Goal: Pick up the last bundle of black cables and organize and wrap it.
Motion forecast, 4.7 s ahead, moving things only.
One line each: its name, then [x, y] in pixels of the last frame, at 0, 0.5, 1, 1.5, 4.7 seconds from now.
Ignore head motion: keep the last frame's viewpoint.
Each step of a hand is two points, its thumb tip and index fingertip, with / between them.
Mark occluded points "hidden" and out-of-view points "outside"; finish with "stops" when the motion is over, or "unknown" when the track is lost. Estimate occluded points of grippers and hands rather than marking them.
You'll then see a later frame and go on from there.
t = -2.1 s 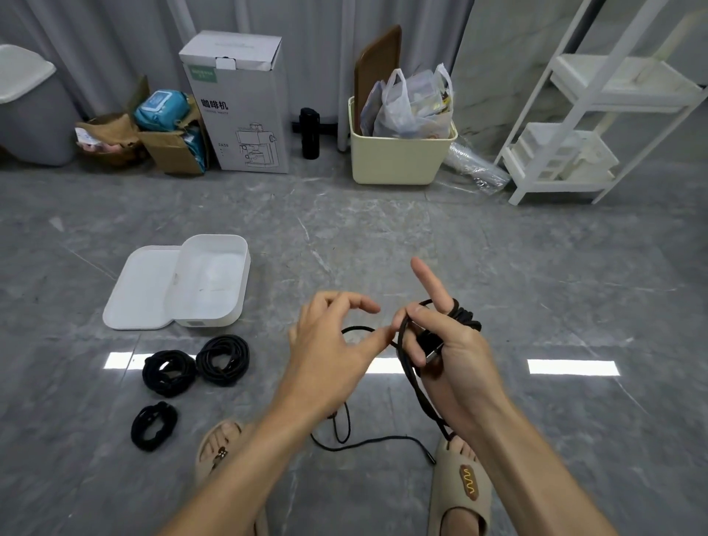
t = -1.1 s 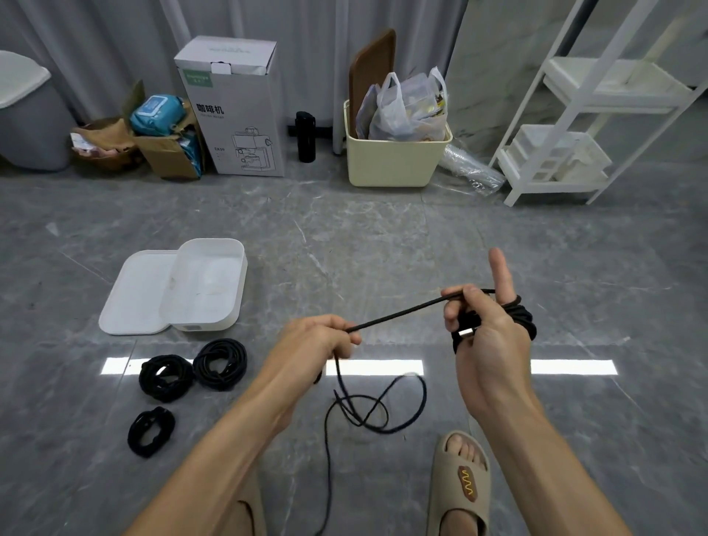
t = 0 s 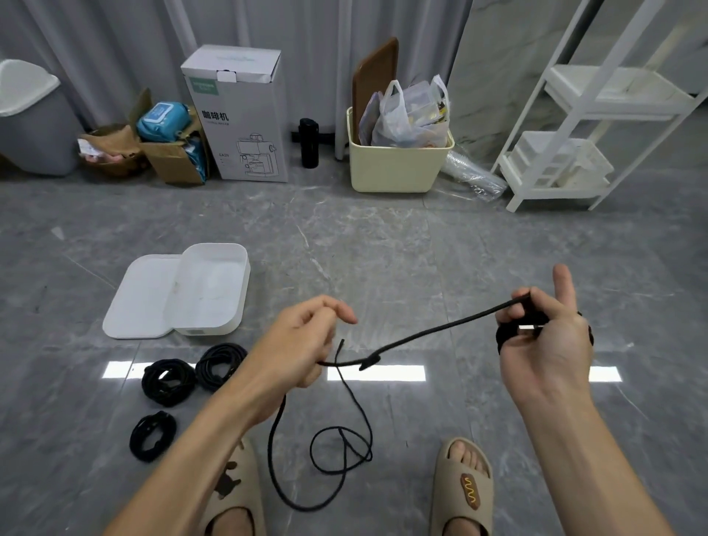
long black cable: [531, 320] [536, 321] [541, 320] [537, 323] [451, 351]
left hand: [325, 323]/[352, 328] [393, 404]/[401, 382] [384, 395]/[397, 387] [407, 410]/[411, 389] [407, 374]/[409, 412]
right hand: [523, 294]/[555, 261] [530, 296]/[560, 265] [535, 293]/[567, 263] [524, 299]/[559, 271] [431, 291]/[383, 297]

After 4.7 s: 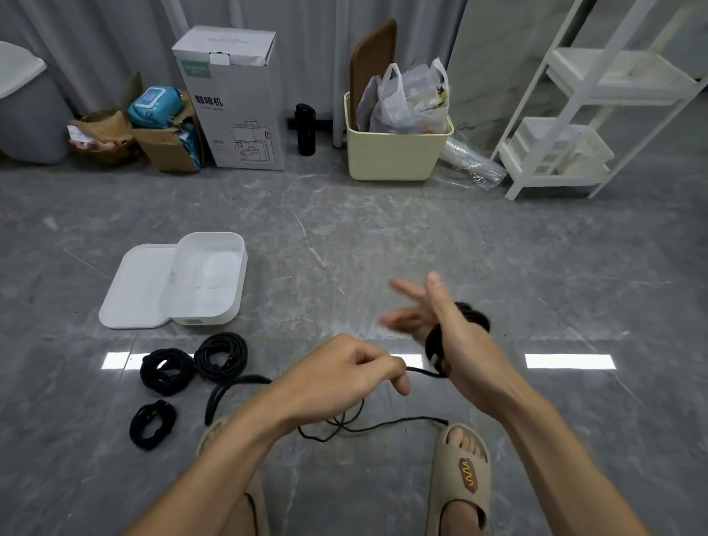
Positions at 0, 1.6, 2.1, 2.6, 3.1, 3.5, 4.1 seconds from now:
long black cable: [451, 336] [421, 348] [436, 328] [440, 329] [409, 358] [406, 345] [404, 373]
left hand: [406, 359]/[409, 397] [385, 366]/[410, 376] [383, 367]/[411, 370] [369, 325]/[383, 321] [361, 300]/[375, 295] [379, 287]/[403, 305] [403, 331]/[404, 335]
right hand: [431, 276]/[383, 283] [463, 258]/[370, 263] [433, 266]/[410, 241] [395, 312]/[370, 289] [372, 329]/[380, 349] [384, 298]/[374, 310] [392, 286]/[331, 364]

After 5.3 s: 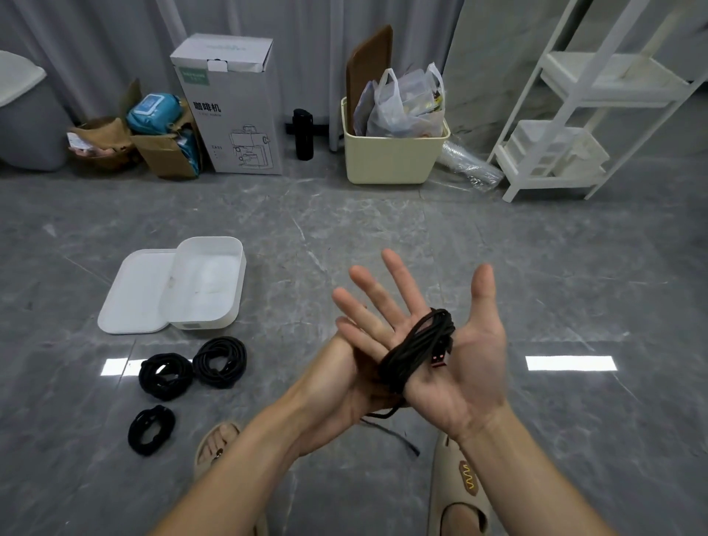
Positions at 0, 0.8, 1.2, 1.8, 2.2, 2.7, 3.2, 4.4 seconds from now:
long black cable: [417, 348] [414, 361] [389, 417] [432, 368] [445, 328] [428, 347] [407, 411] [447, 330]
left hand: [366, 306]/[425, 333] [393, 344]/[379, 380] [386, 338]/[386, 351] [384, 368]/[396, 384] [362, 326]/[406, 376] [390, 345]/[415, 349] [396, 327]/[390, 316] [371, 307]/[415, 373]
right hand: [466, 261]/[360, 265] [416, 281]/[347, 336] [369, 307]/[284, 441] [460, 255]/[329, 288] [503, 250]/[404, 253] [441, 268]/[363, 305] [390, 298]/[308, 446] [497, 257]/[419, 250]

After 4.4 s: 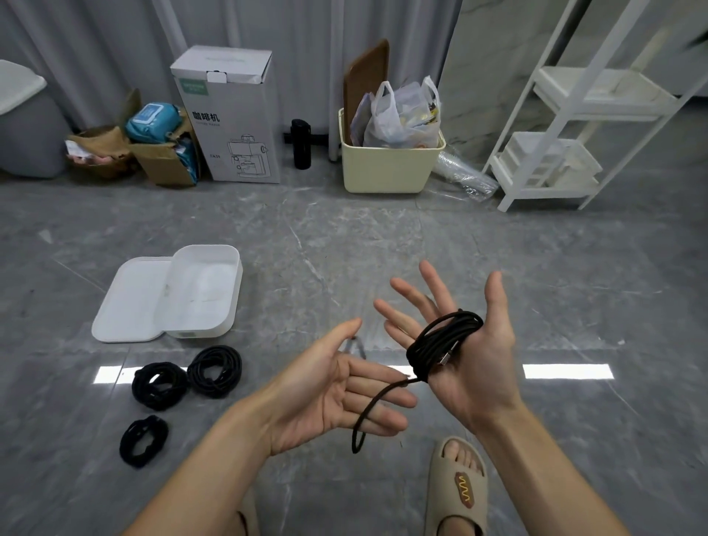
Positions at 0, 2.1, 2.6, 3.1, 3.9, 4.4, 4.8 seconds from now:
long black cable: [440, 341] [408, 381] [414, 355] [417, 350] [394, 417] [413, 398] [427, 372]
right hand: [488, 271]/[413, 262] [402, 292]/[323, 305] [433, 281]/[363, 283] [436, 277]/[374, 279] [373, 322]/[293, 450] [404, 301]/[310, 327] [445, 286]/[357, 284]

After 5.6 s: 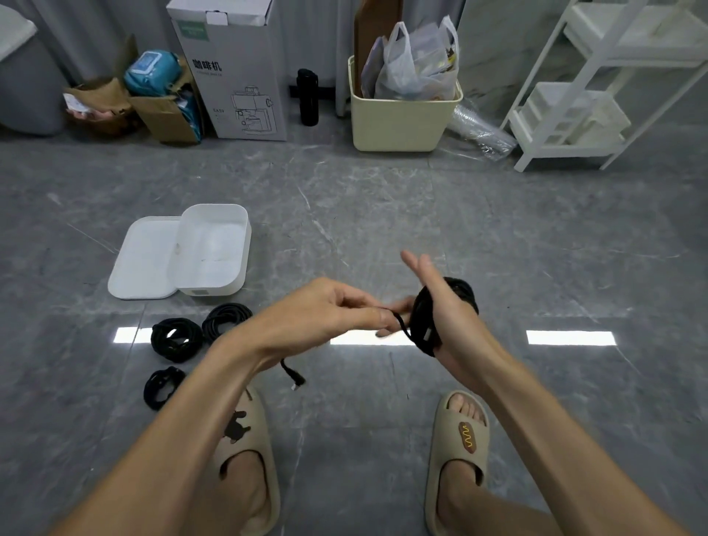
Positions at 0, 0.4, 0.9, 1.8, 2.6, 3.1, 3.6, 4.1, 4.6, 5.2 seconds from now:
long black cable: [435, 315] [402, 351] [378, 356] [373, 379] [391, 341] [385, 337] [388, 322] [407, 293] [405, 301] [399, 315]
left hand: [394, 318]/[397, 335] [382, 350]/[386, 315] [376, 345]/[378, 329] [377, 320]/[374, 310] [389, 353]/[411, 307] [381, 322]/[374, 284] [388, 320]/[382, 273] [408, 300]/[406, 298] [383, 283]/[376, 305] [378, 261]/[380, 281]
right hand: [415, 252]/[389, 255] [368, 278]/[366, 393] [368, 288]/[353, 374] [365, 298]/[359, 380] [389, 275]/[377, 347] [373, 293]/[379, 306] [371, 293]/[389, 300] [398, 263]/[412, 276] [390, 271]/[405, 285] [404, 259]/[420, 302]

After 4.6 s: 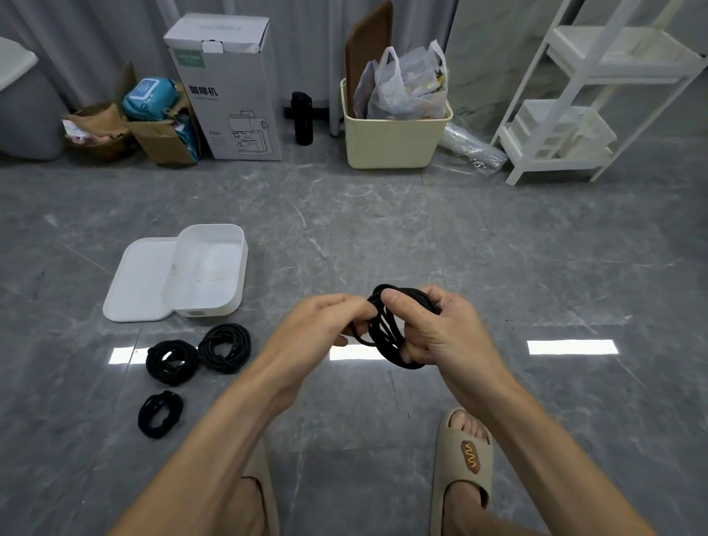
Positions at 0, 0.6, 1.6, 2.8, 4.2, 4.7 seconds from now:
long black cable: [400, 324] [394, 338] [373, 318] [367, 355] [385, 332] [394, 316]
left hand: [378, 305]/[371, 329] [372, 284]/[375, 304] [333, 258]/[366, 301] [384, 276]/[361, 308] [368, 347]/[376, 290] [399, 317]/[400, 326]
right hand: [385, 293]/[400, 307] [397, 282]/[414, 325] [376, 289]/[377, 330] [366, 296]/[395, 344] [387, 289]/[386, 329] [399, 276]/[402, 325]

